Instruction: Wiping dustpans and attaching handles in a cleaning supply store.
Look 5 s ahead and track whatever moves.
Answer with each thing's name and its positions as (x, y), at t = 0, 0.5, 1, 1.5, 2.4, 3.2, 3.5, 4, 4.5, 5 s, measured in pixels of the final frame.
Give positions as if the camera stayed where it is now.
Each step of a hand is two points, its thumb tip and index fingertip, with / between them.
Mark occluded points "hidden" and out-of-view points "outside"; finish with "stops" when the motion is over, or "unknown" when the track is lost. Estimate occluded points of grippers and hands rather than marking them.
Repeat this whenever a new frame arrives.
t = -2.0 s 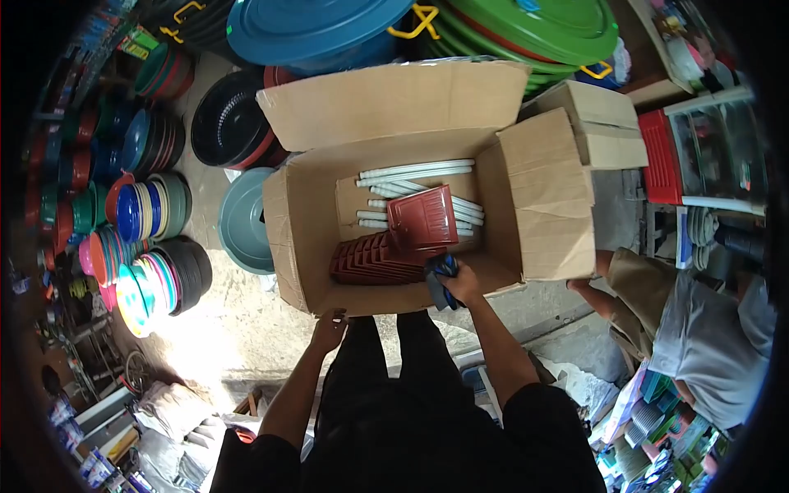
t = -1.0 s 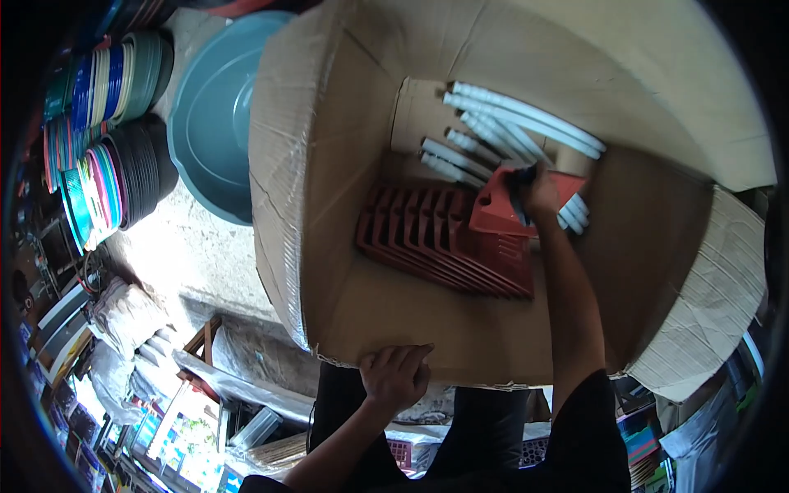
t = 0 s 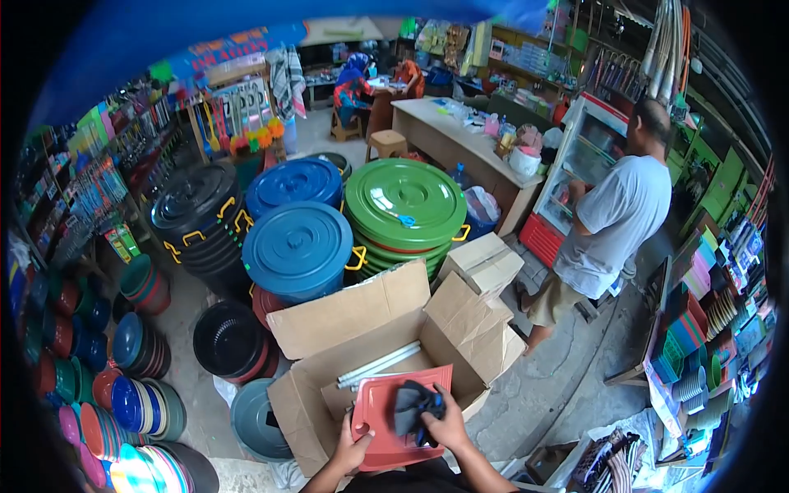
grey and blue cloth: (417, 408) (379, 404) (391, 363) (363, 378) (368, 445) (346, 447) (354, 477) (349, 458) (365, 430) (331, 451)
red dustpan: (397, 419) (413, 393) (392, 399) (394, 403) (326, 423) (310, 431) (325, 436) (332, 476) (332, 466) (334, 453)
left hand: (372, 435)/(359, 410) (386, 421)/(356, 381) (372, 431)/(348, 387) (364, 440)/(335, 397) (305, 456)/(284, 426) (301, 460)/(277, 439) (301, 461)/(284, 443) (324, 484)/(309, 482) (300, 472)/(299, 481) (307, 466)/(313, 471)
right hand: (423, 415)/(438, 385) (380, 426)/(378, 390) (406, 381)/(398, 346) (358, 408)/(350, 373) (379, 468)/(357, 451) (351, 472)/(341, 445) (364, 492)/(337, 478) (368, 471)/(340, 452) (372, 465)/(354, 434) (342, 488)/(318, 460)

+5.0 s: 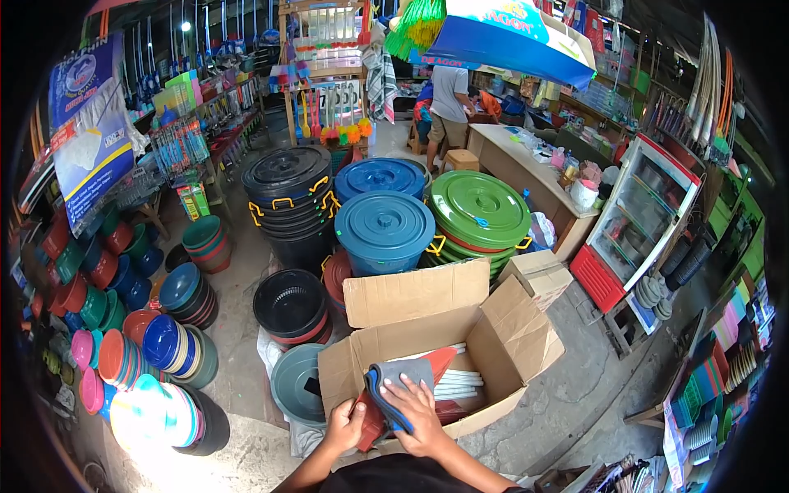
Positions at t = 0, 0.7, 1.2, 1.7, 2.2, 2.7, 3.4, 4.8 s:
grey and blue cloth: (397, 386) (388, 364) (355, 384) (344, 355) (338, 372) (408, 338) (436, 366) (412, 437)
red dustpan: (392, 397) (376, 395) (349, 353) (334, 333) (326, 328) (338, 344) (359, 373) (379, 415)
left hand: (364, 404)/(364, 414) (356, 391)/(361, 398) (327, 375)/(337, 377) (308, 356)/(327, 356) (287, 350)/(303, 345) (286, 359)/(309, 352) (296, 375)/(314, 376) (360, 433)/(347, 420)
right hand: (394, 427)/(383, 392) (380, 399)/(376, 365) (349, 426)/(333, 396) (349, 394)/(329, 362) (349, 413)/(324, 383) (403, 364)/(403, 332) (441, 356)/(440, 350) (430, 445)/(414, 430)

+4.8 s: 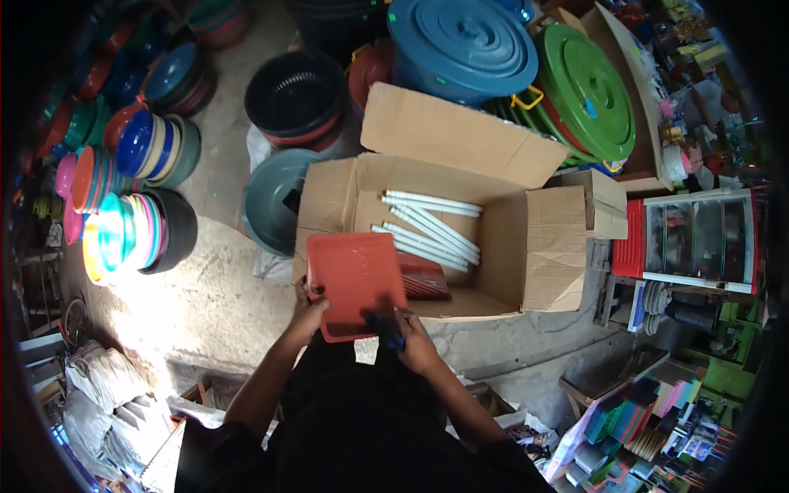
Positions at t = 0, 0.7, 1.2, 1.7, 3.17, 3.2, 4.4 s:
grey and blue cloth: (385, 328) (428, 250) (423, 245) (420, 253) (520, 318) (520, 320) (481, 363)
red dustpan: (356, 283) (344, 298) (339, 312) (349, 295) (333, 228) (336, 229) (342, 260)
white dustpan handle: (430, 235) (430, 235) (429, 238) (423, 242) (493, 306) (493, 308) (486, 373)
left hand: (327, 304)/(316, 277) (338, 336)/(311, 324) (335, 349)/(307, 341) (348, 335)/(323, 313) (320, 260)/(285, 215) (321, 263)/(286, 219) (334, 289)/(296, 247)
right hand: (399, 346)/(390, 320) (432, 254)/(427, 252) (430, 245)/(426, 240) (430, 254)/(423, 249) (535, 335)/(542, 326) (534, 337)/(542, 330) (493, 379)/(508, 367)

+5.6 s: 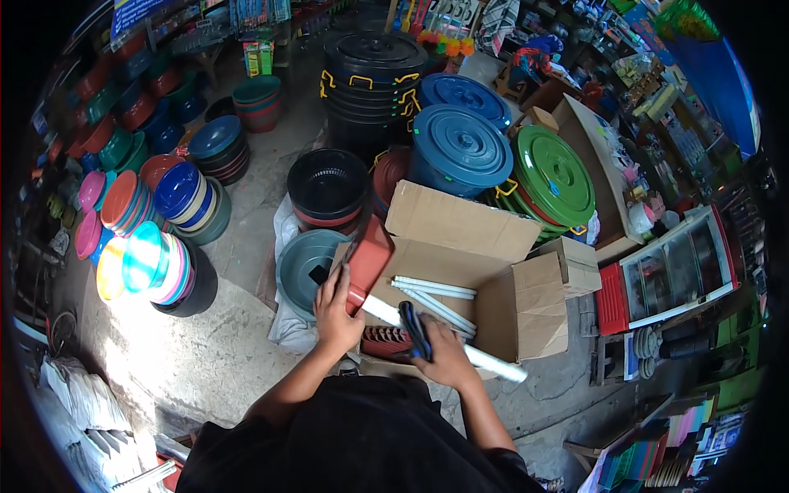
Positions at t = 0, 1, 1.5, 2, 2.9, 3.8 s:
grey and blue cloth: (415, 330) (455, 357) (517, 345) (544, 324) (401, 298) (143, 278)
red dustpan: (366, 263) (350, 266) (322, 270) (319, 300) (292, 453) (148, 437)
white dustpan handle: (438, 341) (434, 340) (420, 322) (428, 315) (345, 395) (138, 364)
left hand: (361, 307)/(345, 266) (343, 296)/(343, 265) (316, 291)/(309, 261) (314, 312)/(294, 290) (312, 458)/(301, 467) (156, 437)/(155, 444)
right hand: (419, 359)/(425, 316) (444, 371)/(445, 353) (514, 357)/(523, 336) (544, 320)/(552, 313) (392, 289)/(392, 299) (135, 273)/(132, 263)

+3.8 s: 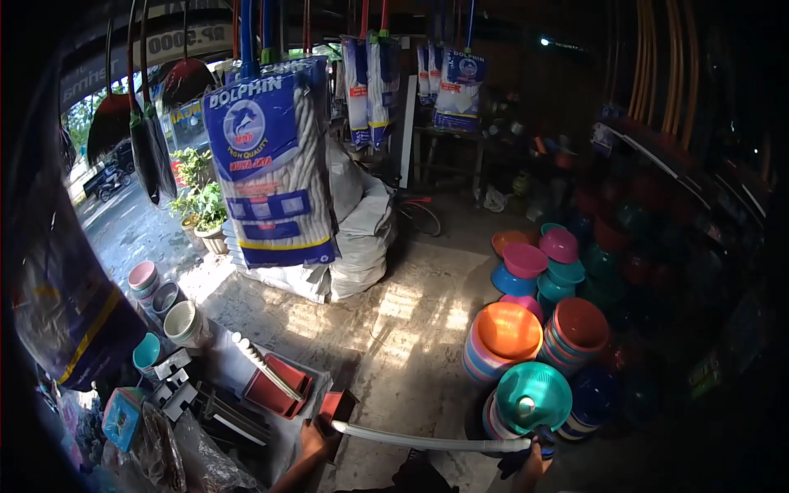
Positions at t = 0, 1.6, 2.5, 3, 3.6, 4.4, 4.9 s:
grey and blue cloth: (530, 450) (277, 188) (204, 300) (218, 344) (233, 363) (294, 329) (381, 402)
red dustpan: (335, 414) (307, 373) (268, 380) (276, 388) (278, 391) (267, 399) (267, 399)
white dustpan handle: (432, 442) (281, 260) (238, 333) (250, 363) (258, 381) stops
left hand: (337, 429)/(327, 421) (300, 326)/(287, 348) (272, 336)/(262, 342) (264, 351)/(244, 360) (262, 351)/(243, 361) (319, 355)/(321, 369) (436, 369)/(451, 383)
right hand: (535, 437)/(544, 428) (275, 179)/(269, 182) (214, 300)/(197, 307) (224, 343)/(207, 349) (238, 357)/(225, 369) (294, 321)/(290, 334) (376, 399)/(380, 411)

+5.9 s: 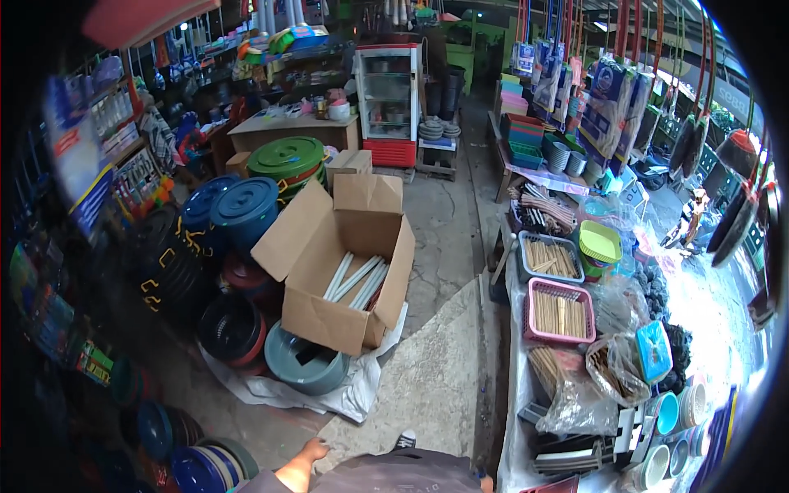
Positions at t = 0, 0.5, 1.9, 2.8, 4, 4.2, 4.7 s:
grey and blue cloth: (479, 441) (477, 352) (398, 262) (395, 298) (393, 238) (382, 227) (358, 180)
red dustpan: hidden (388, 291) (388, 291) (385, 289) (361, 238) (354, 228) (362, 205)
left hand: (331, 448)/(324, 440) (351, 397)/(346, 397) (400, 295)/(395, 300) (397, 288)/(393, 291) (363, 254)/(355, 260) (358, 245)/(341, 252) (365, 229)/(347, 225)
right hand: (476, 469)/(476, 472) (483, 354)/(484, 351) (399, 262)/(396, 263) (400, 295)/(392, 298) (402, 240)/(394, 239) (393, 227)/(383, 224) (359, 185)/(356, 172)

